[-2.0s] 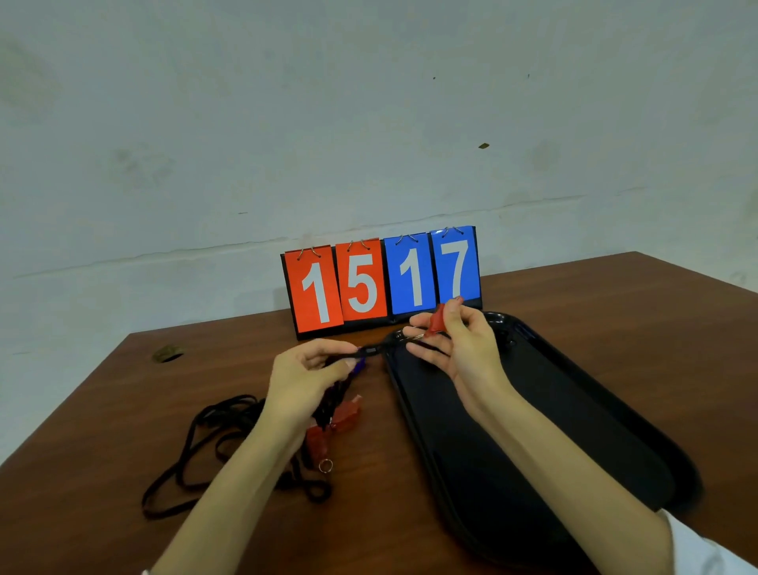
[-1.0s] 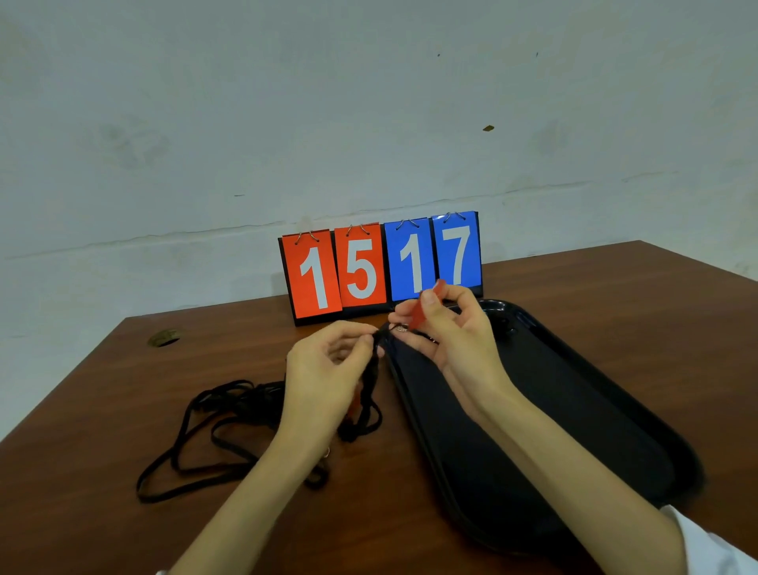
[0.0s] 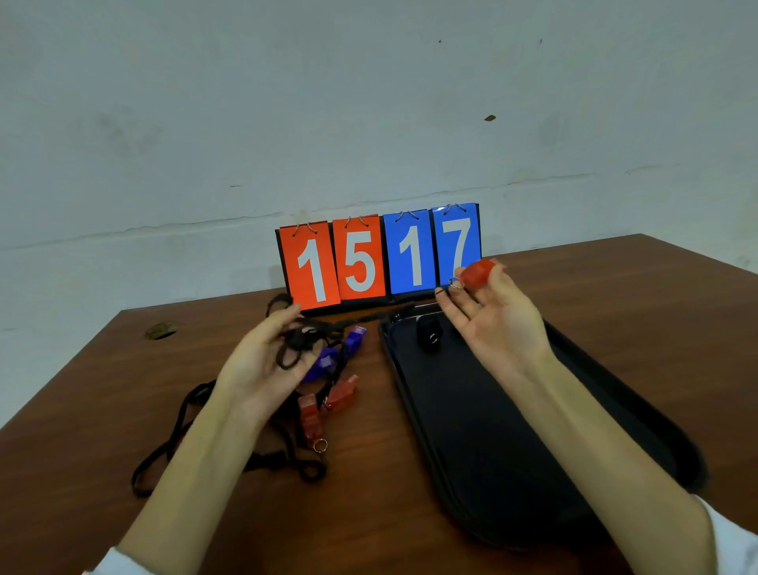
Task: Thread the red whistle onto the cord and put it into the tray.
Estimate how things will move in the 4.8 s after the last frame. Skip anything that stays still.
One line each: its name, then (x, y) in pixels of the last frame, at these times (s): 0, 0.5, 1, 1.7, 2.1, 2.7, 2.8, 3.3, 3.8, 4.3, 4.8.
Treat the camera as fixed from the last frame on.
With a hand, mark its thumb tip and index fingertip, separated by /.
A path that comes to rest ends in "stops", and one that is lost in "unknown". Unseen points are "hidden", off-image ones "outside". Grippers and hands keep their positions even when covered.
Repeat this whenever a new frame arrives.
red whistle with black cord: (476, 275) (509, 279) (418, 234) (411, 318) (408, 263) (402, 291) (412, 291) (407, 319) (378, 339) (404, 342) (385, 347)
left hand: (305, 306)/(304, 311) (218, 330)/(209, 318) (322, 321)/(326, 333) (300, 282)/(297, 290) (368, 307)/(365, 284) (410, 304)/(405, 315) (418, 307)/(414, 320) (386, 322)/(387, 326) (388, 317)/(378, 345) (415, 353)/(400, 366) (400, 319)/(384, 349)
right hand: (491, 259)/(464, 257) (522, 267)/(495, 272) (426, 208)/(409, 222) (406, 315)/(415, 314) (407, 237)/(387, 245) (398, 305)/(396, 296) (403, 309)/(403, 296) (421, 328)/(410, 300) (400, 343)/(393, 336) (413, 346)/(407, 338) (407, 352)/(399, 344)

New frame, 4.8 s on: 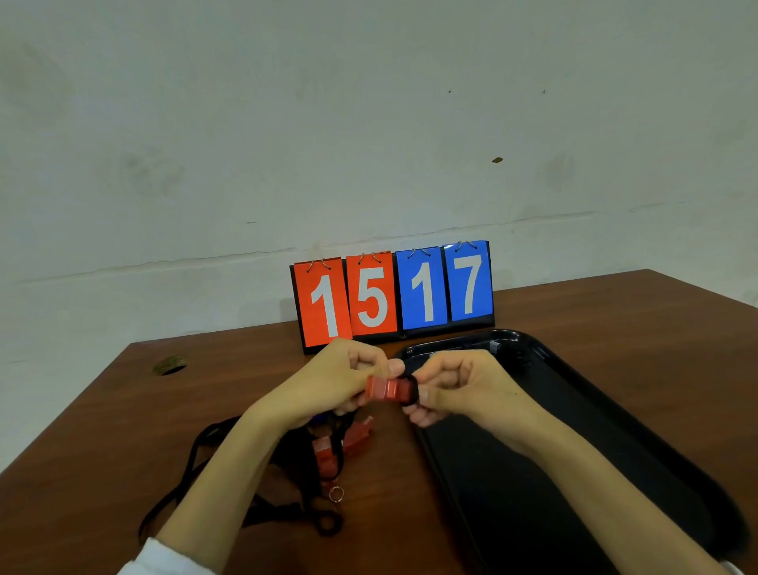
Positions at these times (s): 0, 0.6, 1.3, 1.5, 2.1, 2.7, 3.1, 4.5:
red whistle with black cord: (392, 389) (418, 368) (392, 408) (408, 365) (431, 332) (453, 324) (439, 329) (413, 383)
left hand: (408, 360)/(391, 391) (414, 397)/(429, 405) (379, 387)/(379, 389) (374, 381)/(391, 397) (422, 353)/(429, 374) (461, 406)/(452, 426) (419, 358)/(412, 339) (415, 372)/(403, 383)
right hand: (415, 394)/(406, 386) (434, 375)/(430, 365) (413, 410)/(405, 401) (428, 379)/(416, 371) (446, 350)/(430, 345) (469, 339)/(472, 310) (451, 351)/(452, 324) (425, 387)/(412, 368)

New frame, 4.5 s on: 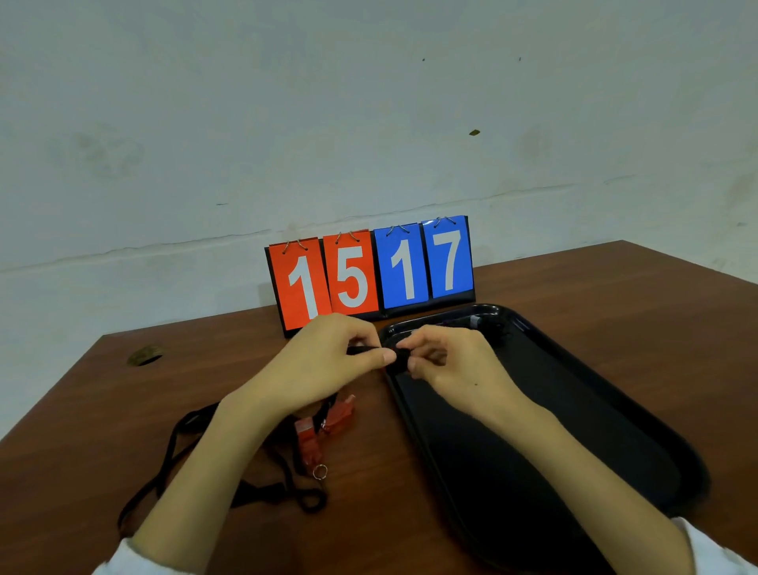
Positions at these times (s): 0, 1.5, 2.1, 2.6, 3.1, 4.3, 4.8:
red whistle with black cord: (396, 359) (369, 371) (407, 310) (403, 316) (402, 322) (401, 334) (401, 341)
left hand: (396, 348)/(385, 360) (371, 339)/(374, 345) (391, 321)/(396, 301) (388, 319)/(391, 309) (385, 343)/(387, 316) (390, 341)/(397, 323) (385, 339)/(394, 336)
right hand: (407, 363)/(394, 345) (391, 377)/(370, 353) (414, 334)/(401, 311) (406, 340)/(395, 318) (409, 342)/(405, 322) (403, 355)/(406, 334) (402, 364)/(404, 345)

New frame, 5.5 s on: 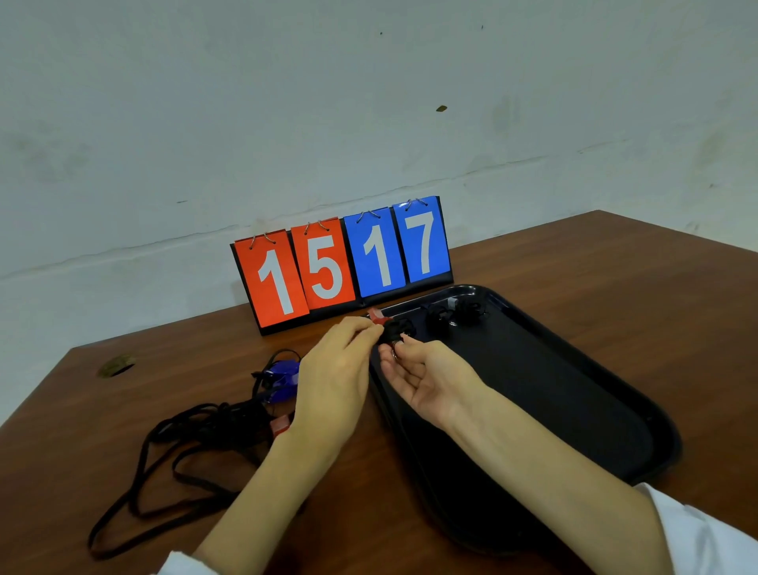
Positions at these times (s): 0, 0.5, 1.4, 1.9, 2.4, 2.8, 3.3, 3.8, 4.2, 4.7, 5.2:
red whistle with black cord: (387, 330) (378, 340) (374, 341) (369, 332) (421, 359) (434, 363) (422, 370) stops
red whistle with black cord: (317, 413) (317, 413) (317, 413) (317, 413) (317, 413) (317, 413) (317, 413) (318, 410) (316, 349) (406, 299) (397, 311)
left hand: (368, 344)/(376, 324) (359, 339)/(368, 338) (363, 338)/(343, 331) (367, 332)/(364, 308) (418, 366)/(416, 337) (419, 364)/(427, 345) (311, 327)/(326, 314) (327, 415)/(314, 404) (337, 350)/(322, 344) (344, 360)/(349, 375) (282, 327)/(296, 343)
right hand: (388, 351)/(384, 335) (383, 362)/(377, 346) (383, 361)/(378, 347) (383, 331)/(376, 334) (430, 366)/(426, 350) (437, 370)/(435, 347) (429, 317)/(424, 314) (332, 412)/(318, 373) (334, 350)/(319, 363) (418, 282)/(388, 294) (397, 284)/(390, 306)

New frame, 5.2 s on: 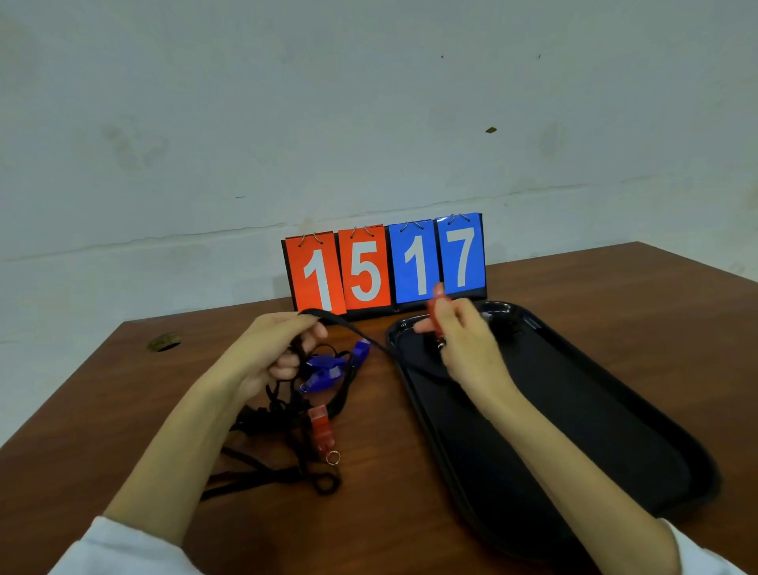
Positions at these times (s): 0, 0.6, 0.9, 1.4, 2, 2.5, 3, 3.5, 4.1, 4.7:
red whistle with black cord: (437, 313) (476, 299) (472, 289) (424, 301) (378, 354) (366, 349) (393, 340) (357, 369) (398, 338) (375, 345)
left hand: (319, 320)/(331, 336) (272, 355)/(296, 338) (257, 324)/(281, 336) (409, 324)/(418, 331) (368, 322)/(372, 328) (371, 324)/(375, 333) (397, 348)/(388, 366) (385, 326)/(362, 370) (400, 346)/(386, 367) (386, 323)/(375, 363)
right hand: (434, 290)/(424, 310) (482, 283)/(461, 299) (467, 284)/(461, 282) (428, 298)/(413, 301) (392, 353)/(392, 343) (378, 353)/(379, 317) (390, 347)/(389, 324) (374, 370)/(363, 320) (405, 341)/(404, 323) (390, 349)/(370, 311)

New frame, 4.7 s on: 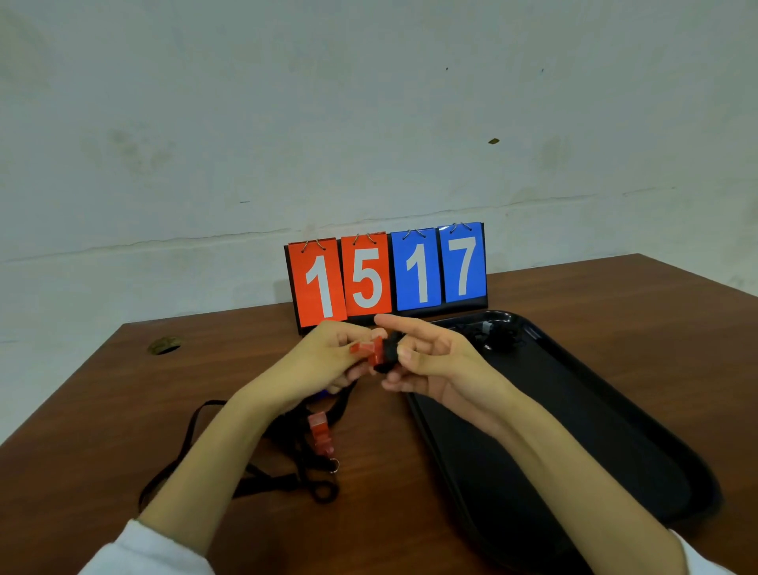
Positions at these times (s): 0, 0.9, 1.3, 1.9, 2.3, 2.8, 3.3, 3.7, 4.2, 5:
red whistle with black cord: (378, 352) (375, 372) (380, 348) (400, 347) (380, 378) (406, 334) (418, 326) (414, 329) (398, 342) (403, 338)
left hand: (389, 330)/(377, 370) (389, 335)/(363, 357) (390, 322)/(388, 361) (412, 367)/(400, 387) (392, 348)/(392, 345) (391, 330)/(400, 325) (395, 318)/(407, 302) (392, 329)/(402, 319) (393, 354)/(404, 353) (390, 343)/(396, 338)
right hand: (393, 357)/(373, 318) (386, 364)/(372, 348) (390, 352)/(365, 317) (413, 343)/(401, 327) (393, 366)/(371, 355) (409, 346)/(375, 334) (419, 333)/(391, 323) (417, 332)/(395, 312) (409, 344)/(385, 324) (414, 338)/(396, 317)

